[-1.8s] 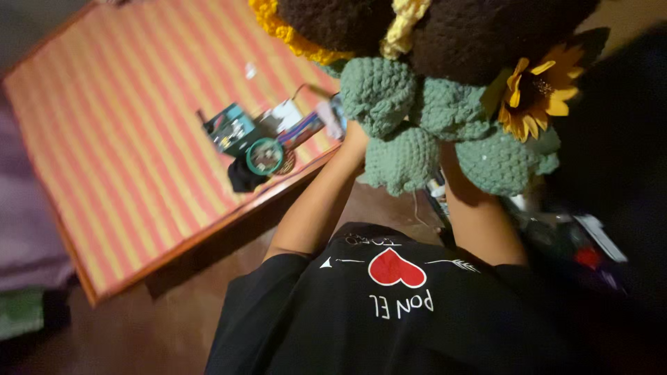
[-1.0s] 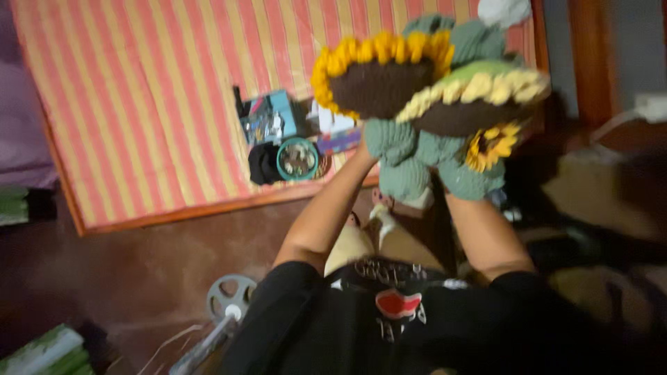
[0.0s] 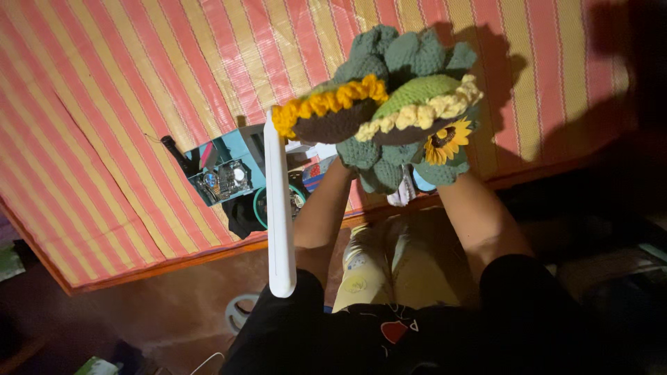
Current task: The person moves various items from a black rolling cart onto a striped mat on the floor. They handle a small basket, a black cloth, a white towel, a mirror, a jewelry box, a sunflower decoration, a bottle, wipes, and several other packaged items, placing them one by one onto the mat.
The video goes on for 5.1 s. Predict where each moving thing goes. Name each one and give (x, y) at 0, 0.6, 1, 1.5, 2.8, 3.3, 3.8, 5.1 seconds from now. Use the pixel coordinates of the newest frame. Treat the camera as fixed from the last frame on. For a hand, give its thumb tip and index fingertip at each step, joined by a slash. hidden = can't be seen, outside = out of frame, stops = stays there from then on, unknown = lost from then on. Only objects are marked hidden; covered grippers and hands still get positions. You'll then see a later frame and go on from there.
crocheted sunflower bouquet: (391, 109) (388, 109) (384, 94) outside stops
small clear bottle: hidden hidden hidden hidden outside outside outside (630, 136)
left hand: (379, 125)/(374, 108) (388, 136)/(378, 111) (387, 131)/(369, 103) (432, 143)/(403, 106) (658, 244)/outside outside outside (638, 158)/(659, 150)
right hand: (404, 118)/(420, 91) (407, 120)/(423, 92) (405, 116)/(421, 85) (438, 130)/(475, 88) (655, 251)/outside (654, 258)/outside outside outside

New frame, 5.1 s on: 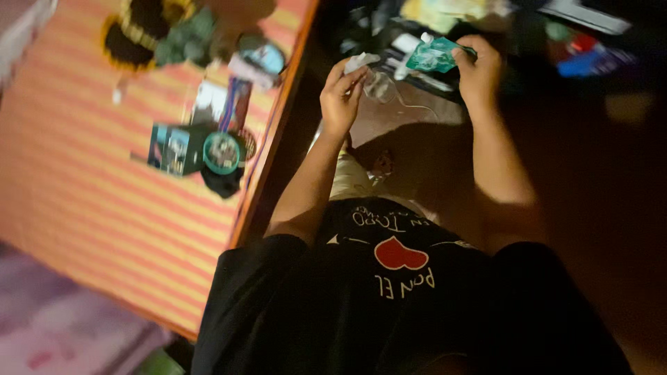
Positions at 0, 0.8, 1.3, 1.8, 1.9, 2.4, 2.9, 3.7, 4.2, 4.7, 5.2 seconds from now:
small clear bottle: (362, 65) (250, 129) (255, 101) (263, 86) (263, 88) (262, 94) (289, 33) stops
teal spout pouch: (432, 55) (276, 104) (291, 93) (302, 97) (302, 98) (298, 97) (321, 36) stops
tall clear bottle: hidden hidden hidden hidden hidden hidden hidden hidden hidden (576, 22) (382, 51)
red-capped bottle: (578, 45) (578, 45) (578, 45) (578, 45) (578, 45) (578, 45) (578, 45) (578, 45) (619, 40) (623, 43) (451, 45)
left hand: (362, 80)/(364, 66) (247, 137)/(241, 127) (253, 112)/(243, 96) (260, 90)/(254, 85) (261, 96)/(256, 90) (262, 107)/(257, 98) (329, 95)/(314, 78) (536, 80)/(558, 50) (634, 39)/(656, 10) (597, 37)/(595, 11) (393, 56)/(378, 31)
right hand: (455, 47)/(460, 40) (275, 92)/(273, 86) (295, 81)/(294, 78) (303, 77)/(301, 74) (306, 78)/(303, 74) (303, 88)/(300, 60) (360, 83)/(365, 65) (560, 86)/(589, 70) (651, 43)/outside (643, 43)/outside (454, 53)/(472, 20)

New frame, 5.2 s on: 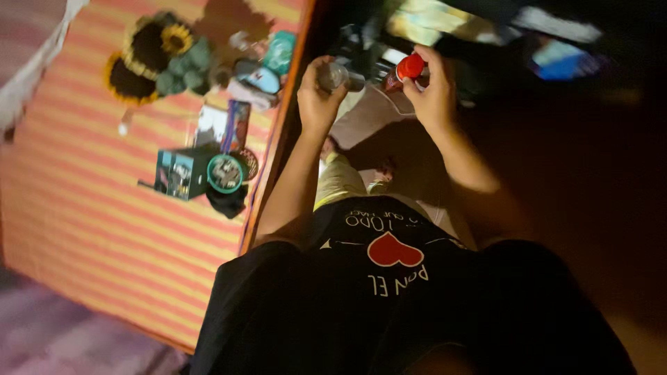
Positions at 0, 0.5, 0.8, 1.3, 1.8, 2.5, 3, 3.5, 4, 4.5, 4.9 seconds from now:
tall clear bottle: (338, 77) (232, 105) hidden hidden hidden hidden (241, 59) stops
red-capped bottle: (407, 70) (255, 98) (232, 101) (240, 110) (245, 123) (255, 34) stops
yellow Sanicare wipes pack: (427, 21) (427, 21) (427, 21) (427, 21) (427, 21) (427, 21) (427, 21) (427, 21) (416, 107) (381, 98) (379, 97)
yellow-orange wipes pack: hidden hidden hidden hidden hidden hidden hidden hidden (400, 43) (410, 49) (416, 53)
left hand: (346, 83)/(328, 60) (240, 112)/(211, 99) (239, 119)/(219, 102) (264, 122)/(249, 113) (256, 129)/(242, 118) (387, 132)/(386, 114) (437, 102)/(438, 83) (419, 102)/(414, 81) (398, 113)/(395, 88) (360, 108)/(358, 84) (359, 108)/(356, 85)
right hand: (406, 79)/(418, 48) (279, 105)/(270, 83) (253, 108)/(243, 87) (268, 111)/(253, 100) (273, 123)/(265, 118) (388, 136)/(393, 116) (439, 98)/(444, 83) (478, 46)/(477, 42) (463, 76)/(450, 69) (436, 19)/(438, 21) (432, 11)/(442, 11)

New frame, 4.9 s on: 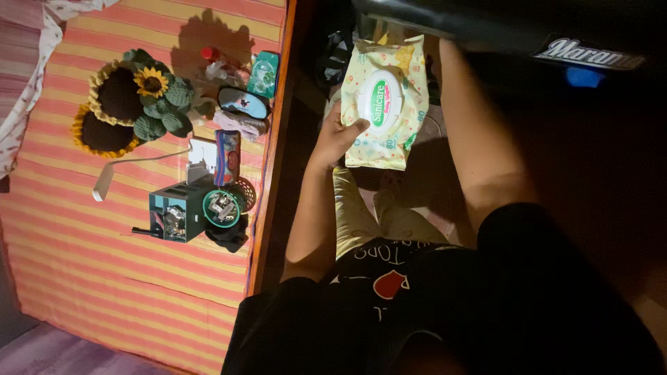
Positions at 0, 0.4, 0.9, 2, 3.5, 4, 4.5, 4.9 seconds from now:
yellow Sanicare wipes pack: (382, 102) (383, 104) (412, 115) (335, 80) outside stops
yellow-orange wipes pack: (420, 50) (425, 51) (451, 86) hidden hidden hidden hidden hidden
left hand: (366, 123)/(360, 97) (369, 124)/(363, 97) (389, 139)/(382, 109) (325, 134)/(312, 118) (413, 108)/(418, 90) (475, 68)/(483, 52) outside (497, 18)/(506, 1)
right hand: outside (438, 29)/(455, 20) (427, 164)/(436, 135) (357, 108)/(354, 103) (426, 106)/(427, 88) (502, 89)/(509, 69) (514, 92)/(529, 74) (547, 48)/(573, 28)

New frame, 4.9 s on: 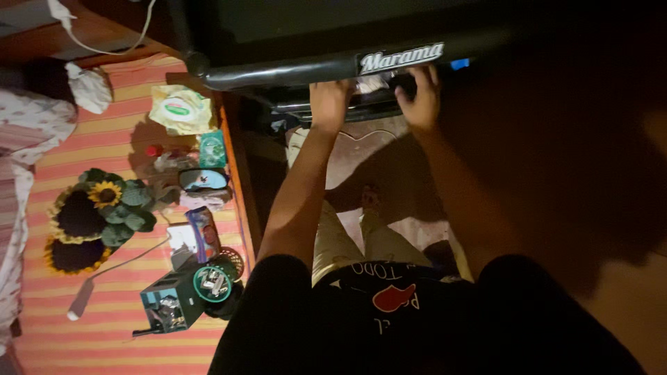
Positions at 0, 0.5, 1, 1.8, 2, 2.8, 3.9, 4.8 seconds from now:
clear plastic bag: (370, 83) (367, 98) (347, 109) (239, 168) (195, 158) (198, 147) (125, 117) (125, 117)
light blue bottle: hidden hidden hidden (289, 172) (233, 155) hidden (123, 95) (123, 95)
left hand: (346, 86)/(346, 71) (345, 116)/(343, 108) (316, 130)/(302, 104) (215, 220)/(188, 218) (170, 206)/(151, 210) (188, 167)/(185, 164) (300, 166)/(297, 150) (453, 96)/(460, 74)
right hand: (400, 91)/(410, 70) (393, 32)/(401, 10) (394, 36)/(399, 11) (253, 223)/(240, 208) (198, 211)/(181, 198) (182, 162)/(172, 163) (313, 167)/(304, 150) (474, 101)/(489, 77)

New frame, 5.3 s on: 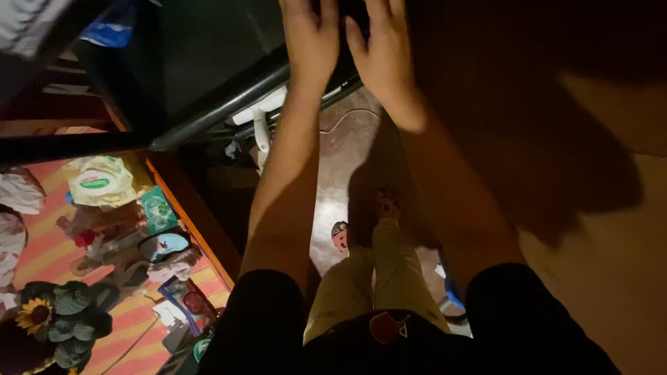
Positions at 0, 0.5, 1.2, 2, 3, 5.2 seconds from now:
dark blue tube: (357, 23) (357, 13) (263, 185) (193, 325) (138, 354) hidden
pale aqua tube: hidden hidden (270, 164) (246, 279) hidden hidden
purple package: (369, 14) (369, 14) (369, 14) hidden hidden (334, 18)
left hand: outside (334, 1)/outside (229, 225)/(214, 215) (206, 329)/(198, 334) (190, 293)/(179, 290) (271, 42)/(271, 29)
right hand: (352, 24)/outside (354, 13)/outside (247, 216)/(235, 204) (193, 329)/(182, 332) (206, 277)/(191, 274) (308, 38)/(312, 26)

